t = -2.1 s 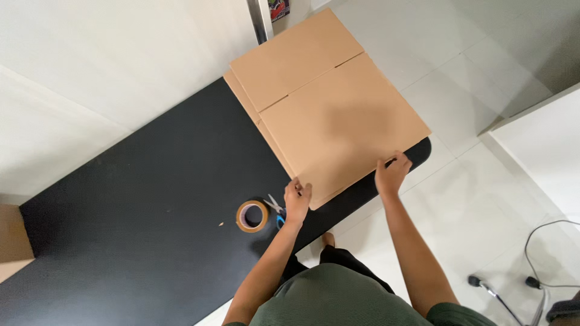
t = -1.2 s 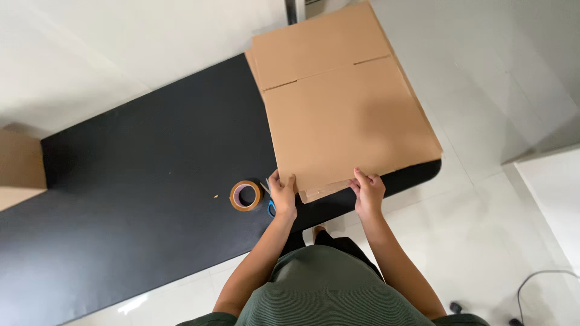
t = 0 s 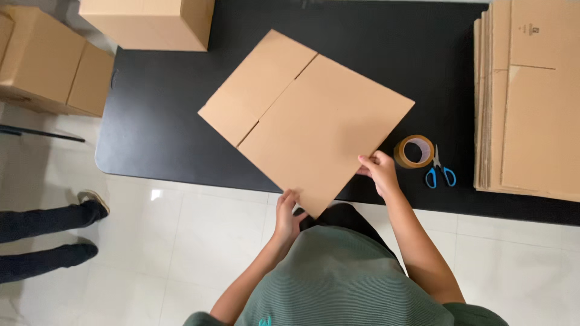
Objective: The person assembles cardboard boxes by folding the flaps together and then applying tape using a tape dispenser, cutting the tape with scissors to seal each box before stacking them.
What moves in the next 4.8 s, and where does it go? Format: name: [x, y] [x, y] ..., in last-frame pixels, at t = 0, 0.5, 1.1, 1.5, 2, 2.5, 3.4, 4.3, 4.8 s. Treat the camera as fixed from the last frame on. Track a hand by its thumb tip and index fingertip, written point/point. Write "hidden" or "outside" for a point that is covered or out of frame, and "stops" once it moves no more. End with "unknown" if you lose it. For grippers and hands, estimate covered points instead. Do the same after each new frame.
brown cardboard box: [306, 120] [302, 103] [296, 89] [298, 76] [301, 49] [325, 48] [297, 111] [286, 103] [307, 109]
left hand: [301, 195]/[292, 189] [312, 173]/[298, 178] [311, 155]/[304, 155] [313, 131]/[320, 132] [329, 99]/[338, 102] [326, 58]/[313, 28] [273, 101]/[270, 105] [255, 111]/[241, 114] [287, 118]/[271, 121]
right hand: [359, 158]/[362, 155] [322, 182]/[332, 161] [329, 166]/[331, 152] [337, 142]/[334, 133] [359, 111]/[357, 100] [432, 97]/[424, 80] [370, 119]/[343, 109] [378, 130]/[374, 128] [415, 152]/[414, 154]

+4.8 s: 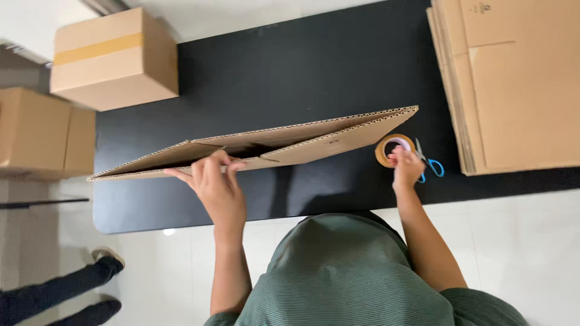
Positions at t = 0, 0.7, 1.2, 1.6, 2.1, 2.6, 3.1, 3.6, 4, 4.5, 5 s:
brown cardboard box: [263, 147] [288, 140] [276, 137] [254, 141] [221, 137] [223, 138] [226, 150] [222, 154] [226, 157] [246, 150] [250, 147]
left hand: [244, 162]/[231, 166] [277, 150]/[261, 150] [280, 152]/[262, 148] [225, 155]/[211, 126] [124, 177]/[113, 158] [150, 213]/[134, 156] [163, 240]/[169, 174] [143, 245]/[192, 179] [142, 242]/[200, 186] [165, 204]/[204, 194] [242, 179]/[223, 145]
right hand: [397, 147]/[396, 149] [454, 186]/[460, 178] [450, 162]/[455, 143] [333, 141]/[322, 135] [307, 142]/[320, 159] [321, 138]/[321, 118] [322, 138]/[317, 87] [306, 139]/[301, 90] [279, 156]/[269, 117] [333, 113]/[314, 99] [321, 106]/[319, 88]

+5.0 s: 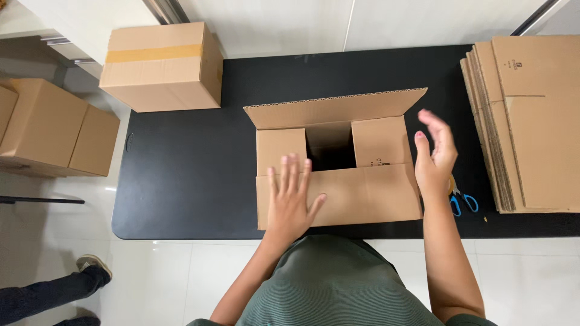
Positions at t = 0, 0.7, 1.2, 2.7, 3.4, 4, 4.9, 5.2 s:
roll of brown packing tape: [450, 184] [450, 184] [434, 182] [317, 162] [311, 164] [296, 177] [306, 165] [313, 169]
left hand: [320, 193]/[306, 158] [336, 201]/[318, 158] [334, 196]/[325, 159] [288, 171]/[288, 151] [281, 169]/[279, 152] [276, 176]/[267, 166] [229, 168]/[234, 171] [228, 173]/[232, 177]
right hand: [418, 132]/[419, 116] [371, 172]/[363, 160] [433, 172]/[427, 165] [324, 148]/[311, 153] [312, 153]/[302, 154] [295, 174]/[292, 171] [304, 176]/[313, 148] [309, 179]/[304, 152]

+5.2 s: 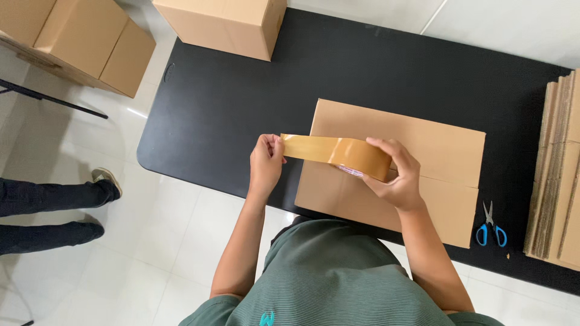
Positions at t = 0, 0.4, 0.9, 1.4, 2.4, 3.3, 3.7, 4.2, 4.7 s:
roll of brown packing tape: [362, 158] [367, 164] [363, 164] [363, 165] [357, 165] [514, 201] [508, 202] [499, 201] [492, 200]
left hand: [276, 138]/[279, 142] [283, 141]/[282, 148] [282, 135]/[279, 143] [303, 145]/[303, 152] [317, 172]/[310, 123] [315, 192]/[336, 121] [318, 193]/[337, 121] stops
right hand: [364, 170]/[373, 142] [365, 171]/[386, 147] [360, 168]/[368, 154] [359, 169]/[367, 154] [363, 171]/[366, 155] [512, 205]/[534, 188] [529, 206]/[531, 190] [519, 207]/[520, 188] [510, 204]/[510, 187]

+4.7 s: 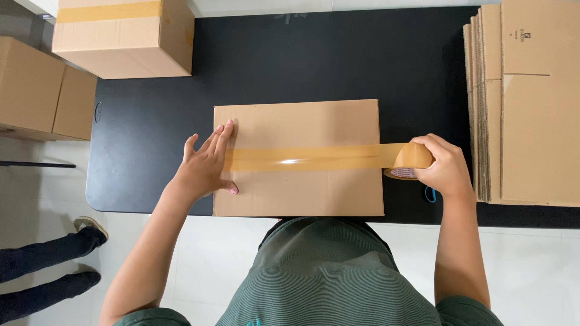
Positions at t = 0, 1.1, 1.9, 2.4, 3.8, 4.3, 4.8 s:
roll of brown packing tape: [408, 160] [399, 157] [401, 157] [394, 159] [385, 164] [407, 162] [433, 164]
blue-handled scissors: [432, 192] [432, 192] [432, 192] [440, 181] [416, 176] [433, 176] [457, 179]
left hand: [239, 197]/[230, 124] [408, 189]/[374, 135] [251, 147]/[209, 136] [249, 130]/[215, 110] [383, 155]/[386, 130] [380, 156]/[384, 129] [386, 157]/[390, 129]
right hand: [418, 161]/[411, 146] [403, 160]/[400, 145] [408, 159]/[411, 144] [430, 181]/[436, 174] [392, 170]/[420, 159] [424, 163]/[443, 162] [457, 167]/[460, 169]

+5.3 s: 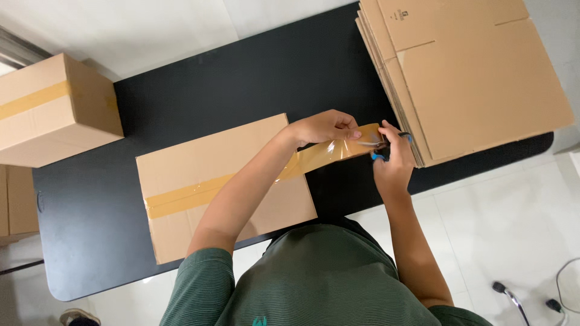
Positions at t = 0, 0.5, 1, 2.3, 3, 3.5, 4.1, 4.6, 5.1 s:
roll of brown packing tape: [364, 139] [369, 139] [367, 139] [366, 135] [365, 146] [335, 170] [323, 176] [317, 180] [317, 180]
blue-handled scissors: [388, 149] [348, 197] [337, 179] [322, 181] [346, 170] [357, 164] [357, 172] stops
left hand: [359, 134]/[354, 140] [362, 134]/[360, 137] [364, 136]/[363, 137] [369, 133]/[368, 131] [375, 163]/[374, 159] [348, 178]/[349, 183] [346, 193]/[343, 186] [229, 218]/[215, 210] [190, 193]/[157, 187]
right hand: [381, 143]/[384, 132] [334, 198]/[334, 200] [321, 179]/[328, 193] [312, 180]/[317, 192] [349, 173]/[364, 166] [361, 174]/[368, 161] [324, 145]/[315, 153] [307, 152]/[305, 156] [308, 155]/[305, 161]

